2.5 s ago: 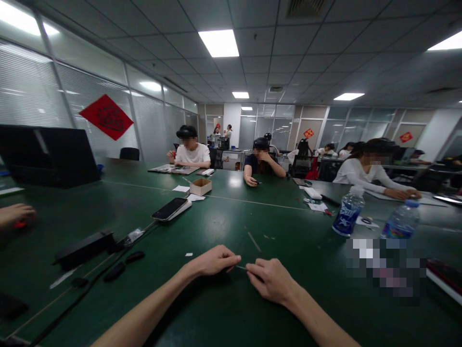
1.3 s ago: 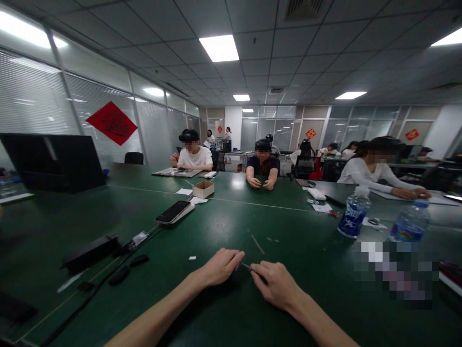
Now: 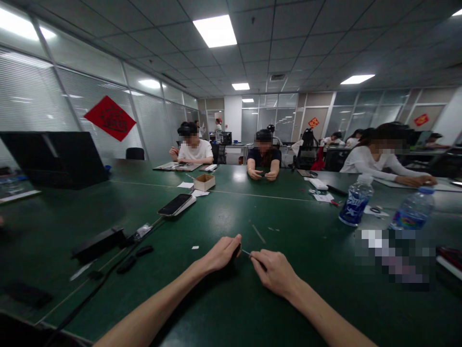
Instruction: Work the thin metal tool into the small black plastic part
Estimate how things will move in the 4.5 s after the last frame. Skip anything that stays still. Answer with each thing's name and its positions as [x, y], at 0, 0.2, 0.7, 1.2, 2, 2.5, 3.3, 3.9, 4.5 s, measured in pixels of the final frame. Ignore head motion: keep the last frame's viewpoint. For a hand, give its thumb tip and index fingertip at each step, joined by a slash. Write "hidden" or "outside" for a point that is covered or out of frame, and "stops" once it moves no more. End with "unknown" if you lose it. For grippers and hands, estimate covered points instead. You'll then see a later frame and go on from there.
thin metal screwdriver with black handle: [253, 256] [252, 258] [251, 266] [252, 254] [245, 259] stops
left hand: [241, 235]/[238, 258] [242, 238]/[238, 260] [244, 242]/[237, 266] [239, 233]/[237, 256] [235, 228]/[237, 249] [236, 230]/[238, 251] [237, 230]/[237, 252] [237, 229]/[237, 251] [237, 229]/[238, 246]
right hand: [255, 260]/[251, 258] [256, 261]/[251, 260] [255, 271]/[249, 271] [255, 260]/[250, 256] [251, 267]/[241, 253] stops

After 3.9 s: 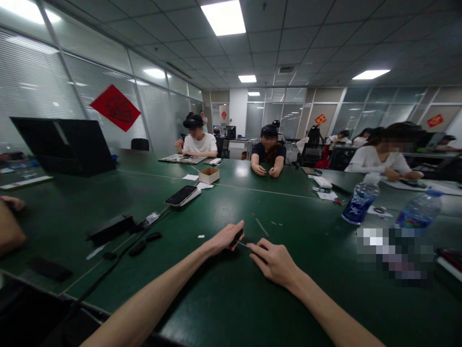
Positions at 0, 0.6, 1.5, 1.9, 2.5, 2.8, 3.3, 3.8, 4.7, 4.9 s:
left hand: [243, 221]/[241, 241] [242, 220]/[242, 237] [239, 220]/[240, 239] [236, 216]/[241, 232] [233, 215]/[240, 231] [235, 216]/[241, 233] [238, 217]/[243, 233] [239, 217]/[242, 234] [240, 219]/[244, 238] [240, 220]/[243, 238]

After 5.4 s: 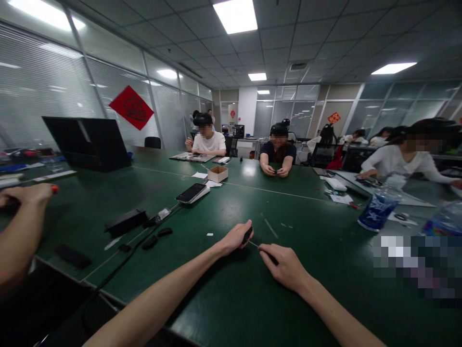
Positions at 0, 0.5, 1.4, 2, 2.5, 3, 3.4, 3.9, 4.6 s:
thin metal screwdriver with black handle: [261, 249] [261, 249] [263, 248] [262, 250] [282, 226] [264, 250] stops
right hand: [265, 254]/[258, 249] [265, 255]/[258, 249] [264, 254]/[261, 244] [264, 255]/[260, 247] [284, 236]/[278, 230] [267, 252]/[263, 249] stops

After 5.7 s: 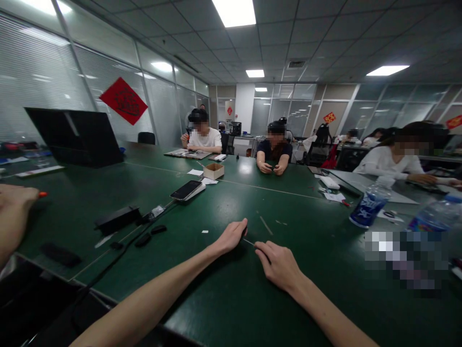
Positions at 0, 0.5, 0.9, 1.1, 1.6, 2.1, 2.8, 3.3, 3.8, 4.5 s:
thin metal screwdriver with black handle: [257, 246] [255, 246] [256, 243] [257, 246] [258, 245] [258, 247] [257, 245] [282, 225] [261, 244] [261, 245]
right hand: [260, 251]/[255, 246] [257, 251]/[252, 242] [259, 251]/[253, 243] [260, 251]/[254, 243] [261, 252]/[255, 244] [261, 252]/[255, 247] [260, 250]/[255, 245] [281, 228]/[276, 226] [264, 248]/[258, 244] [263, 249]/[257, 245]

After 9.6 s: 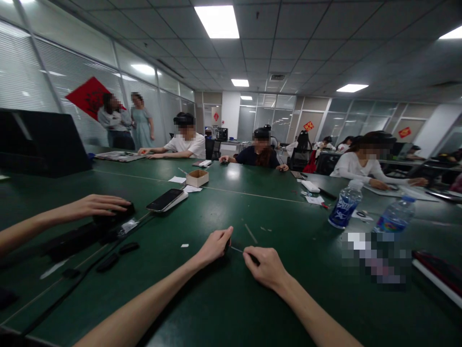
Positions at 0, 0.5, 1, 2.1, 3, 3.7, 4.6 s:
thin metal screwdriver with black handle: [245, 253] [242, 257] [243, 253] [243, 254] [243, 253] [263, 233] [244, 255]
right hand: [246, 256]/[244, 256] [244, 259]/[243, 261] [246, 256]/[243, 256] [245, 258]/[242, 257] [244, 255]/[243, 257] [263, 235]/[259, 238] [246, 258]/[243, 259]

